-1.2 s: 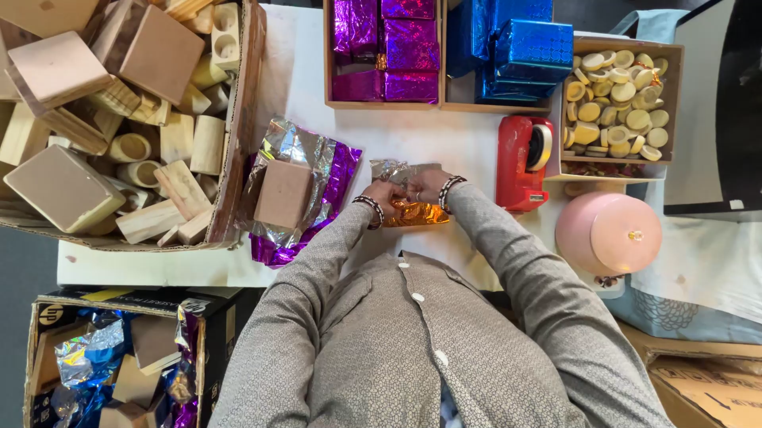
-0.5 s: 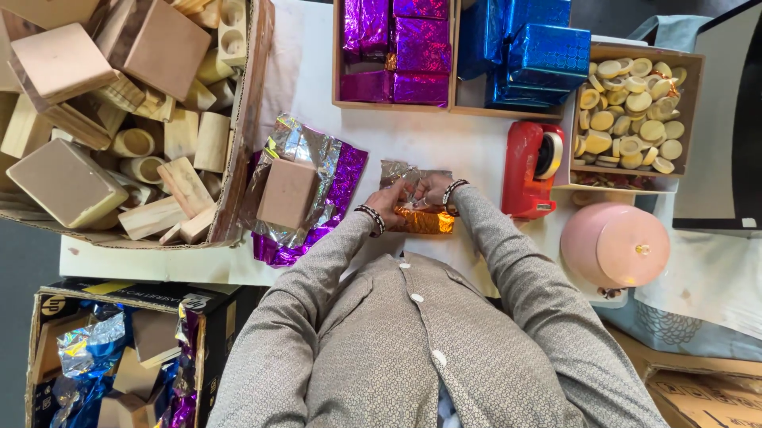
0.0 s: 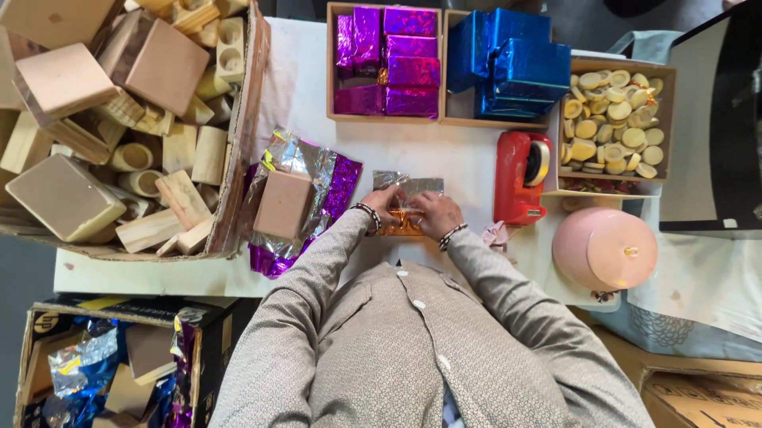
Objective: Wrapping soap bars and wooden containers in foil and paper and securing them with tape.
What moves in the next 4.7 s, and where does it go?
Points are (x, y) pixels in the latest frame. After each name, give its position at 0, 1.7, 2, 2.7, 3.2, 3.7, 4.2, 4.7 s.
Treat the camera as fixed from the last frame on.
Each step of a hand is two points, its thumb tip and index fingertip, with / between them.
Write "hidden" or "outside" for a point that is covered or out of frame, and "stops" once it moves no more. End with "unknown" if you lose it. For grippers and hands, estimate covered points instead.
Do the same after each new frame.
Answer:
right hand: (410, 214)/(412, 203) (411, 214)/(412, 205) (412, 211)/(413, 200) (416, 216)/(419, 202) (422, 219)/(419, 211) (416, 221)/(424, 203) (422, 216)/(422, 205) (438, 220)/(440, 217)

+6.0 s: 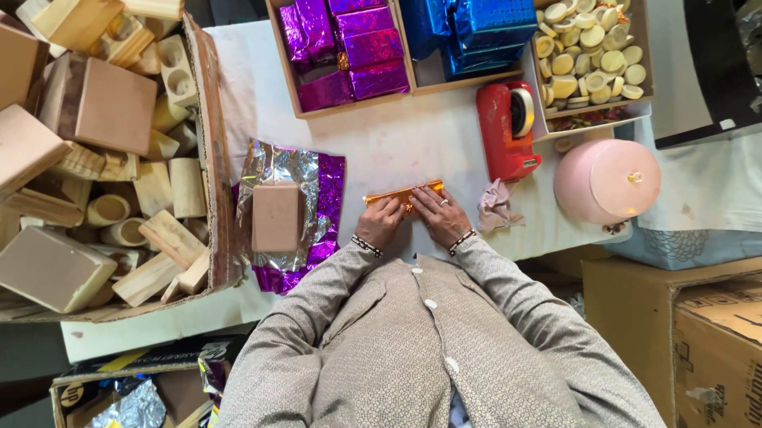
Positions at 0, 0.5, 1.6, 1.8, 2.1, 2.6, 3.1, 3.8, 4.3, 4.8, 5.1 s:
left hand: (398, 216)/(401, 204) (380, 234)/(388, 225) (397, 221)/(398, 212) (401, 218)/(406, 199) (394, 212)/(402, 201) (394, 212)/(400, 205) (393, 216)/(397, 194) (397, 216)/(402, 199) (395, 215)/(401, 207) stops
right hand: (421, 215)/(411, 196) (424, 213)/(410, 196) (426, 214)/(412, 198) (426, 214)/(413, 199) (426, 212)/(415, 200) (445, 210)/(442, 203) (418, 213)/(409, 196) (420, 217)/(409, 200) (518, 171)/(519, 162) (529, 153)/(533, 152) (527, 152)/(528, 153)

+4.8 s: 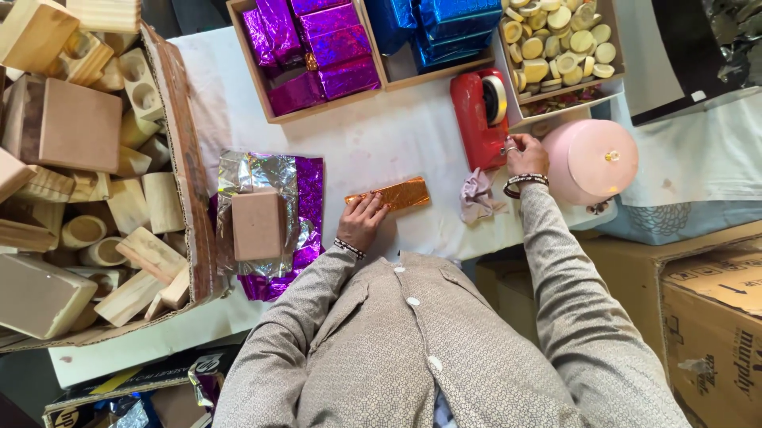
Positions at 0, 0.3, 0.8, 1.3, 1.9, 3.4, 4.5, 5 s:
right hand: (508, 137)/(513, 136) (507, 136)/(509, 137) (510, 130)/(509, 132) (508, 139)/(518, 132) (509, 154)/(518, 147) (513, 166)/(518, 170) (397, 200)/(409, 212) (419, 215)/(426, 226)

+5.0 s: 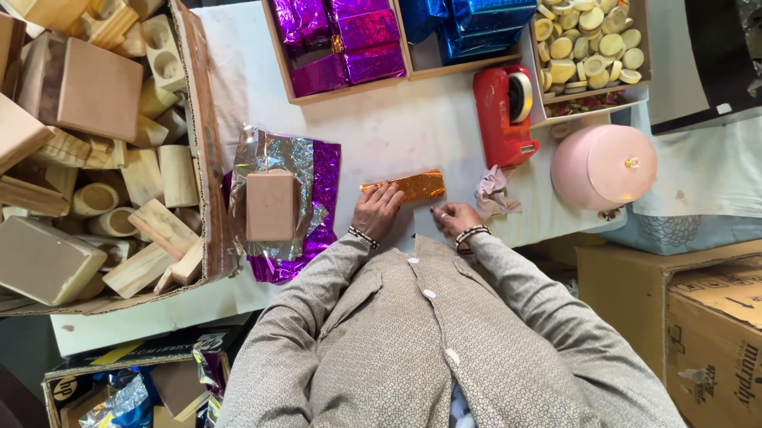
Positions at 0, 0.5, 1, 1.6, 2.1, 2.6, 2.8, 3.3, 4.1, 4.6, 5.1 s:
bar wrapped in orange foil: (405, 188) (406, 185) (425, 182) (428, 174) (431, 180) (430, 182) stops
left hand: (398, 202)/(399, 191) (395, 204)/(392, 164) (411, 196)/(414, 184) (414, 193)/(406, 160) (420, 195)/(414, 173) (424, 195)/(421, 179) (424, 195)/(423, 179) (421, 194)/(422, 181) (422, 197)/(424, 184) (423, 198)/(424, 174) (423, 196)/(424, 186)
right hand: (431, 210)/(436, 221) (439, 215)/(442, 223) (436, 186)/(430, 179) (428, 190)/(434, 169) (429, 197)/(436, 175) (438, 198)/(443, 178) (437, 197)/(439, 178) (435, 197)/(437, 180) (436, 187)/(435, 173) (438, 195)/(433, 184) (433, 203)/(434, 186)

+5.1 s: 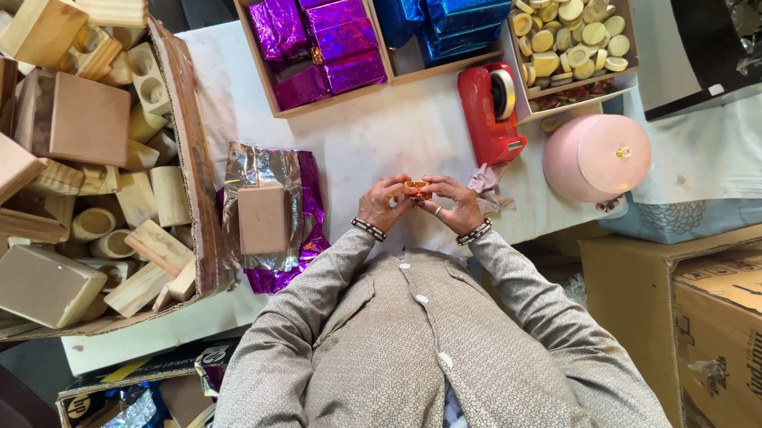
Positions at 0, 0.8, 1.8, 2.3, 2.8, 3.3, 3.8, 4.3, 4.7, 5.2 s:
bar wrapped in orange foil: (416, 190) (410, 191) (415, 197) (416, 198) (417, 200) (406, 171) (412, 194) (415, 193) (416, 195) (421, 191)
left hand: (412, 200)/(412, 190) (413, 194)/(404, 183) (412, 189)/(414, 189) (420, 216)/(416, 190) (416, 216)/(413, 184) (383, 166)/(386, 167) (386, 171)/(407, 196) (392, 174)/(393, 178) (408, 184)/(407, 175) (415, 214)/(418, 190)
right hand: (422, 206)/(421, 189) (422, 194)/(425, 192) (423, 196)/(429, 191) (424, 195)/(428, 192) (439, 189)/(434, 186) (442, 190)/(438, 185) (417, 205)/(418, 170) (415, 208)/(420, 178) (416, 204)/(417, 179) (415, 201)/(421, 175)

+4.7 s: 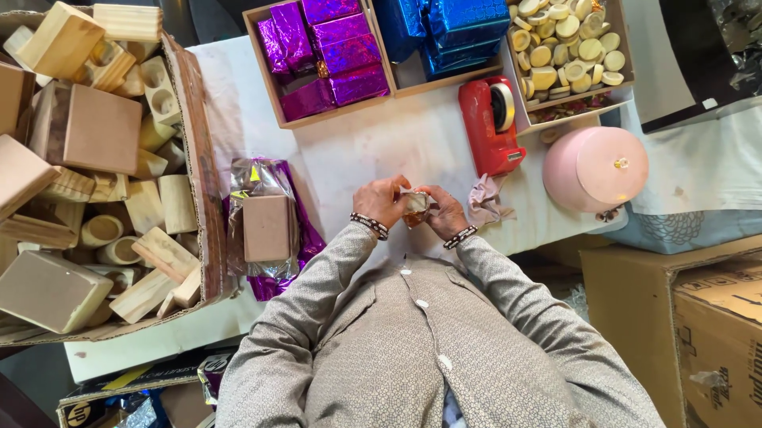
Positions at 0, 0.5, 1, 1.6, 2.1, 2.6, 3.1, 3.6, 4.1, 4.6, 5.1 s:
left hand: (406, 194)/(406, 186) (414, 224)/(416, 201) (434, 220)/(425, 197) (427, 209)/(420, 191) (404, 213)/(405, 197) (412, 210)/(413, 199) (412, 211)/(412, 197) (413, 204)/(415, 182) (413, 204)/(414, 182) (413, 204)/(415, 183) (415, 205)/(413, 189)
right hand: (415, 214)/(416, 189) (413, 211)/(420, 186) (420, 208)/(420, 186) (417, 211)/(425, 187) (426, 213)/(433, 195) (426, 211)/(428, 198) (419, 211)/(437, 187) (428, 209)/(435, 189) (428, 201)/(430, 195) (426, 203)/(425, 194) (426, 204)/(434, 182)

